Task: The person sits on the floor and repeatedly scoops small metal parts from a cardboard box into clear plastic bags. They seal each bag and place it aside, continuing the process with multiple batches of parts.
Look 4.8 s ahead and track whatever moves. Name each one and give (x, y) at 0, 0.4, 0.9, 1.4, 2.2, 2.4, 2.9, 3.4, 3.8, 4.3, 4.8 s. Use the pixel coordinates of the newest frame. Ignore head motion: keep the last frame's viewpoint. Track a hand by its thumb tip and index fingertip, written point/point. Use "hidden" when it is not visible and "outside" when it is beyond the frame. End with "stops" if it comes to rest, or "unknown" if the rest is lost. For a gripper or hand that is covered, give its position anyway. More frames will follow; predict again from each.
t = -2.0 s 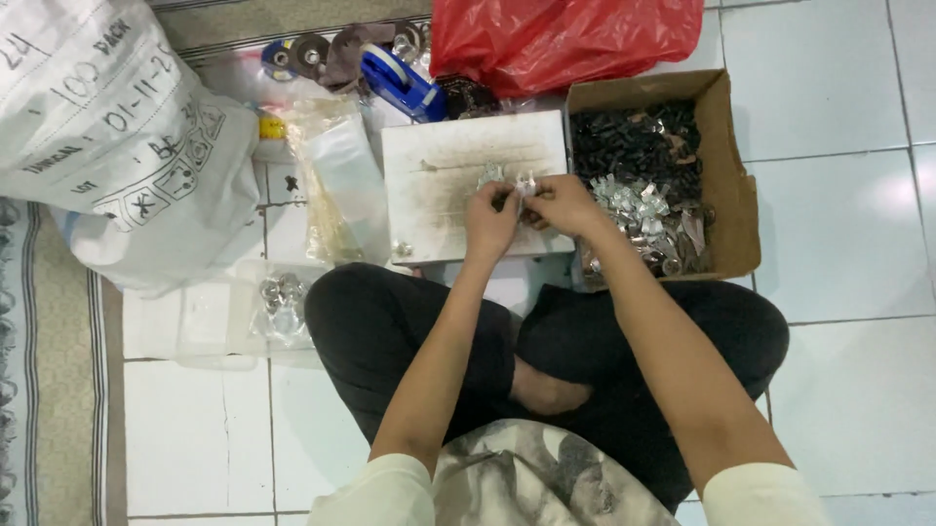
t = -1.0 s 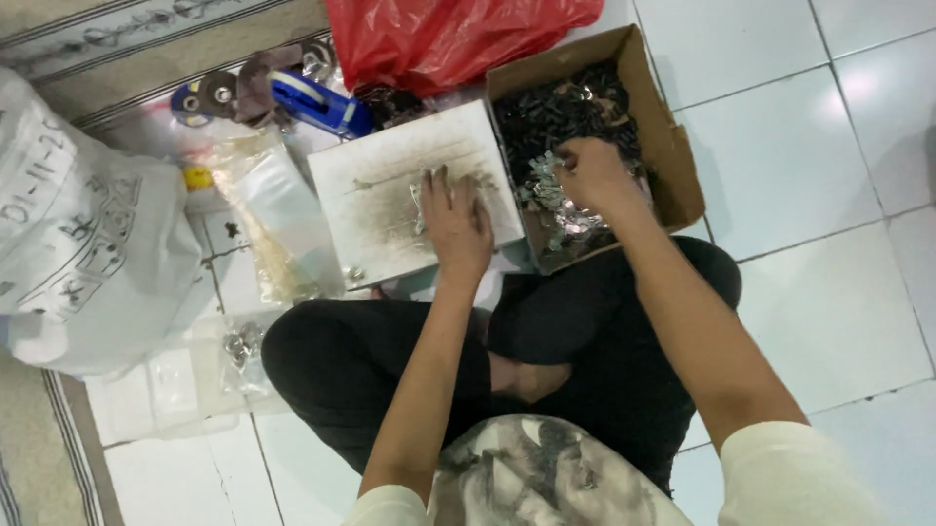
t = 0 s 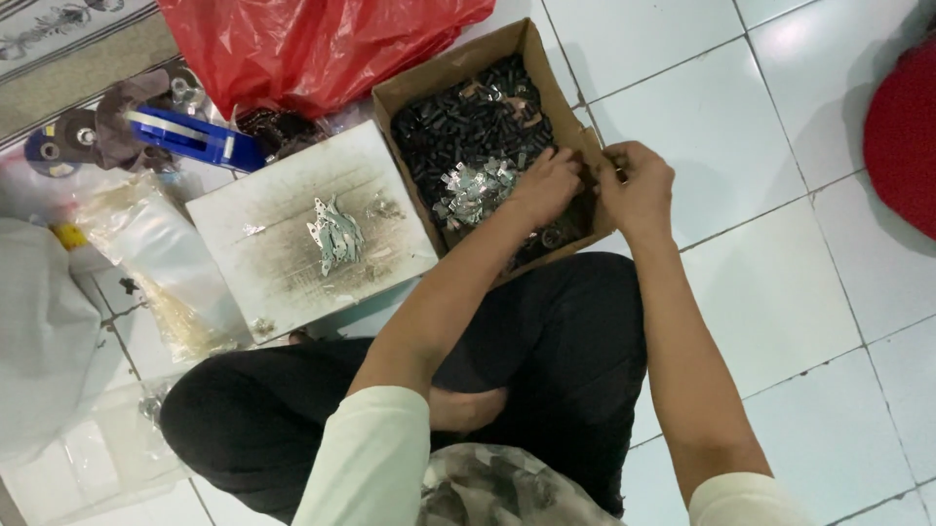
bunch of flat silver metal parts: (335, 234) (335, 234) (335, 234) (320, 249) (315, 252) (315, 252) (315, 252) (315, 252) (315, 252) (315, 252) hidden
clear plastic bag: (161, 260) (161, 260) (161, 260) (161, 260) (146, 249) (172, 254) (178, 253) (144, 278) (124, 346) (207, 338) (186, 282)
left hand: (574, 185)/(571, 188) (563, 190)/(568, 181) (352, 243)/(355, 227) (300, 252)/(277, 229) (185, 233)/(168, 236) (181, 254)/(150, 272) (152, 260)/(143, 262) (70, 268)/(67, 259) (68, 281)/(66, 274) (201, 326)/(196, 310) (146, 279)/(155, 265)
right hand: (609, 163)/(608, 153) (584, 162)/(589, 151) (380, 214)/(375, 206) (343, 233)/(336, 219) (355, 262)/(328, 220) (347, 264)/(325, 223) (346, 264)/(326, 225) (349, 264)/(334, 226) (334, 268)/(328, 226) (208, 256)/(201, 250) (284, 223)/(290, 221)

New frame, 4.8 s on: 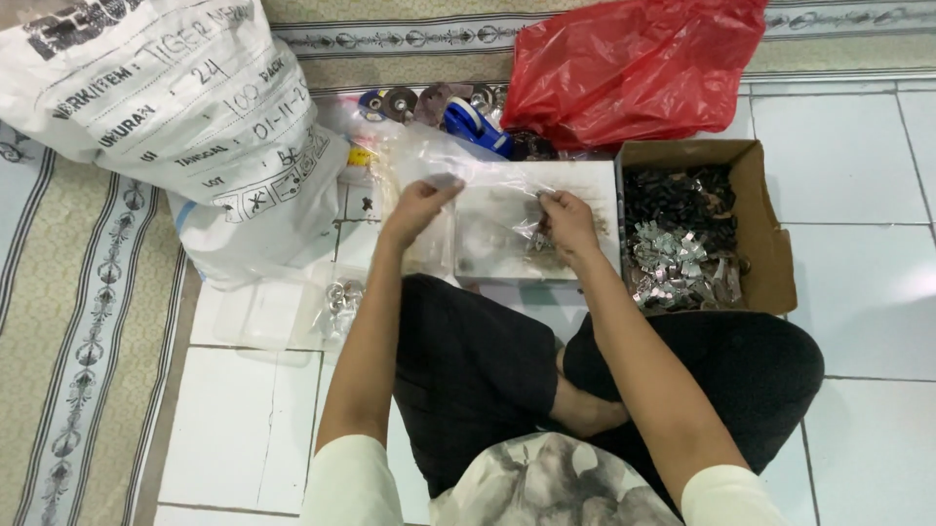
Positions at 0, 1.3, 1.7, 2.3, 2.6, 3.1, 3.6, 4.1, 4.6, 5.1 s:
clear plastic bag: (480, 197) (525, 216) (528, 230) (524, 220) (520, 220) (519, 218) (527, 213) (523, 200) (524, 198) (532, 206)
left hand: (472, 180)/(452, 184) (513, 223)/(514, 218) (511, 222)/(513, 221) (520, 234)/(524, 229) (518, 230)/(521, 225) (526, 233)/(528, 225) (528, 231)/(532, 225) stops
right hand: (544, 195)/(542, 198) (534, 242)/(542, 226) (553, 234)/(581, 230) (552, 235)/(560, 230) (561, 231)/(561, 231) (553, 232)/(555, 232) (544, 232)/(547, 230) (539, 221)/(546, 206) (549, 236)/(583, 220) (561, 232)/(568, 223)

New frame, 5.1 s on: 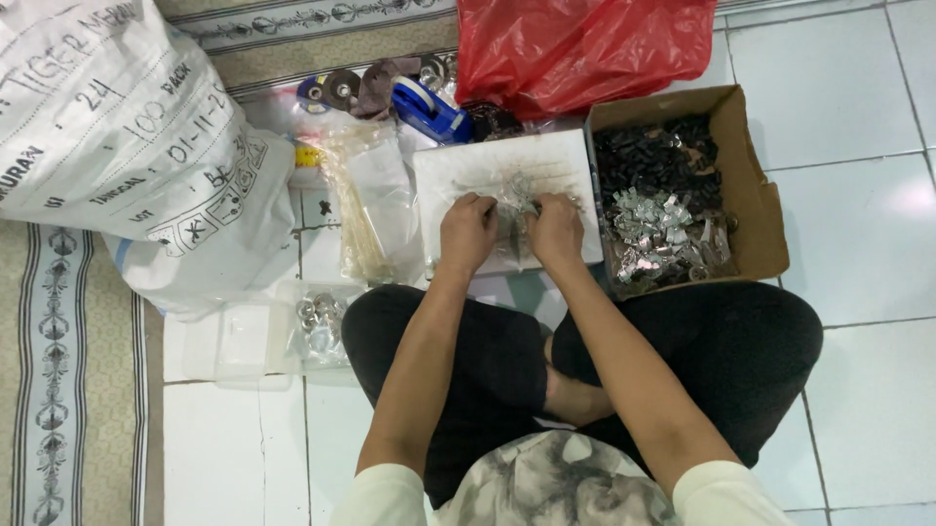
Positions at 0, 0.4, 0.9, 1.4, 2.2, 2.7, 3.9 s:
bunch of flat silver metal parts: (518, 199) (523, 200) (496, 193) (506, 196) (506, 196) (511, 204) (501, 200)
left hand: (491, 213)/(494, 205) (483, 198)/(484, 188) (484, 201)/(488, 195) (482, 203)/(485, 196) (492, 201)/(494, 198) (483, 189)/(485, 183) (497, 206)/(500, 199)
right hand: (532, 214)/(539, 202) (540, 210)/(543, 203) (502, 202)/(505, 186) (517, 211)/(528, 189) (514, 220)/(508, 218) (562, 210)/(559, 191) (515, 228)/(520, 218)

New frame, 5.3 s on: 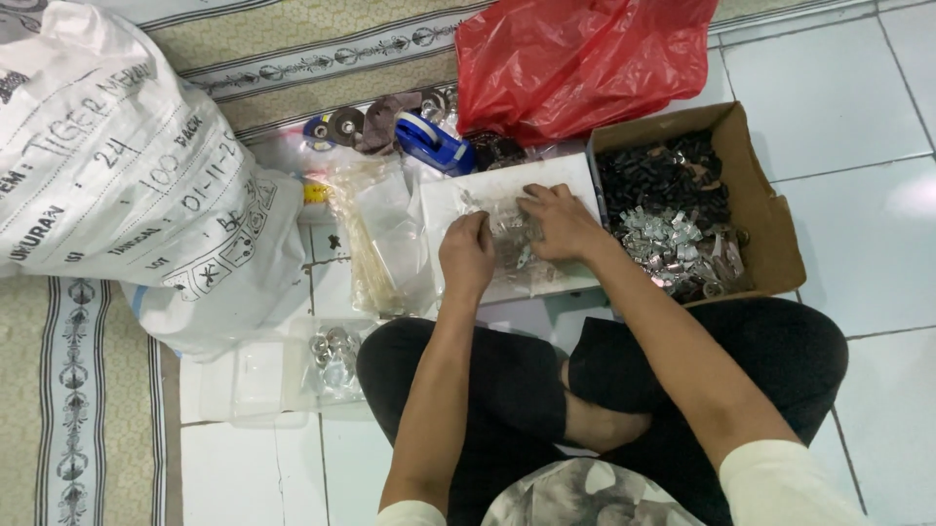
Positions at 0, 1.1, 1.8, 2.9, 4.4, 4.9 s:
bunch of flat silver metal parts: (500, 224) (504, 225) (507, 228) (487, 220) (477, 225) (494, 221)
clear plastic bag: (493, 228) (499, 235) (498, 237) (494, 239) (489, 234) (511, 239)
left hand: (483, 225)/(486, 216) (497, 232)/(501, 223) (502, 233)/(504, 224) (498, 234)/(501, 226) (514, 240)/(515, 234) (515, 269)/(521, 228)
right hand: (535, 246)/(516, 204) (562, 235)/(561, 224) (537, 248)/(551, 234) (548, 240)/(531, 233) (522, 243)/(513, 244) (531, 274)/(540, 223)

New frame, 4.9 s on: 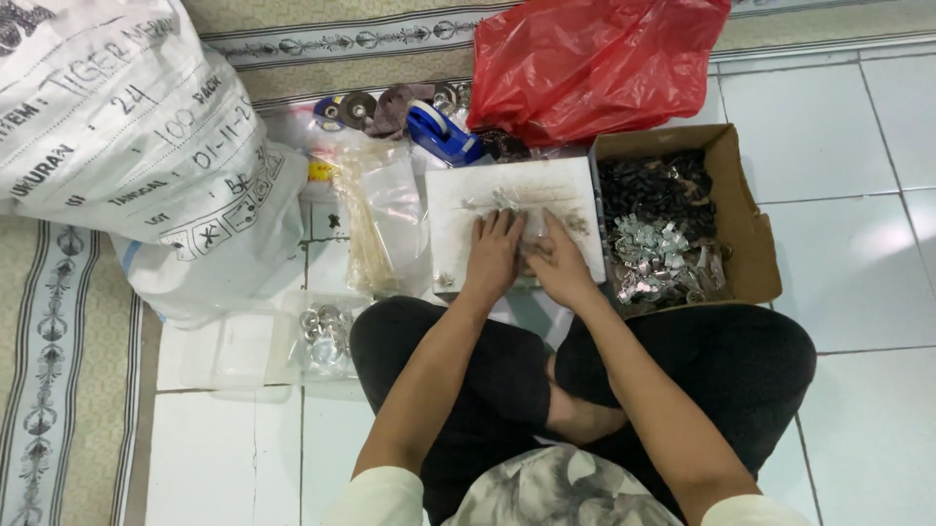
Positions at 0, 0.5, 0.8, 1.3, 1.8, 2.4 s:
bunch of flat silver metal parts: (500, 205) (523, 188) (513, 203) (506, 207) stops
left hand: (515, 255)/(524, 216) (504, 190)/(511, 178) (513, 245)/(528, 231) (515, 274)/(511, 278) (500, 260)/(498, 245) (515, 268)/(516, 257)
right hand: (532, 255)/(544, 210) (535, 179)/(531, 169) (545, 251)/(536, 241) (540, 254)/(535, 252) (527, 291)/(521, 267) (533, 253)/(529, 250)

